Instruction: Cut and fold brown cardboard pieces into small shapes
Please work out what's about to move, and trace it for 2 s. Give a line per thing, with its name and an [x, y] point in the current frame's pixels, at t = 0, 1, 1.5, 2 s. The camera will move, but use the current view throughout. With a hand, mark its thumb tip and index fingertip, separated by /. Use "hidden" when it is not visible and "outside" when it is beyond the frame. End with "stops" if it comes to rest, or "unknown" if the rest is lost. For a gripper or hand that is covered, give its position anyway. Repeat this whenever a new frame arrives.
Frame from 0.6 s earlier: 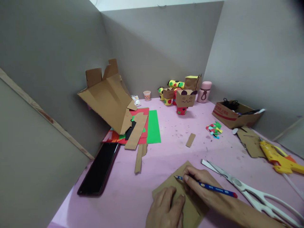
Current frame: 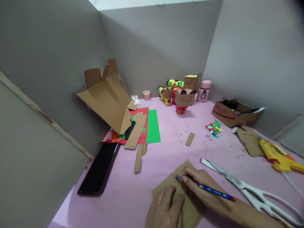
blue pencil: [205, 187] [225, 220] hidden hidden
right hand: [182, 176]/[188, 188] [204, 204]/[204, 218] unknown

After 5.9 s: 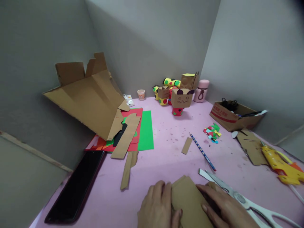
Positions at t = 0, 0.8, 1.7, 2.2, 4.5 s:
large brown cardboard sheet: [189, 212] outside outside outside outside
small brown cardboard rectangles: [189, 199] [195, 215] outside outside outside
left hand: [174, 211]/[172, 187] [185, 220]/[173, 195] outside outside unknown
right hand: [205, 205]/[194, 190] [208, 207]/[196, 193] outside/[217, 216] outside/[207, 220] outside

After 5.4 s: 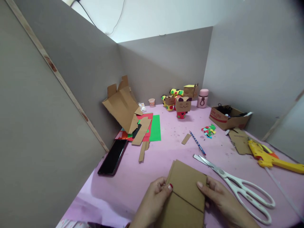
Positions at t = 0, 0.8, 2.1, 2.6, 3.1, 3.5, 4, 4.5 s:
large brown cardboard sheet: [184, 208] [184, 204] [187, 199] [187, 200] [187, 200] [186, 201] [187, 203] [191, 197]
small brown cardboard rectangles: [187, 184] [186, 180] [186, 179] [187, 179] [187, 179] [187, 179] [184, 183] [171, 178]
left hand: [174, 185]/[176, 187] [171, 177]/[179, 180] [176, 182]/[172, 166] [177, 181]/[172, 166] [176, 181]/[172, 166] [173, 179]/[169, 167] [174, 177]/[165, 174] [166, 167]/[160, 162]
right hand: [196, 181]/[192, 186] [194, 180]/[188, 181] [193, 179]/[188, 179] [193, 179]/[188, 178] [193, 179]/[188, 177] [197, 187]/[187, 174] [198, 184]/[187, 176] [201, 171]/[191, 173]

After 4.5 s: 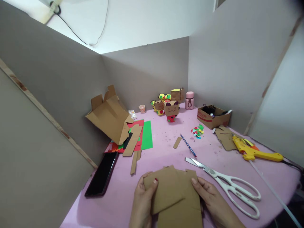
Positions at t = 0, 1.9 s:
large brown cardboard sheet: [184, 208] [191, 195]
small brown cardboard rectangles: [164, 189] [147, 192]
left hand: [158, 179]/[152, 173] [181, 212]/[178, 196]
right hand: [191, 177]/[183, 181] [208, 198]/[204, 197]

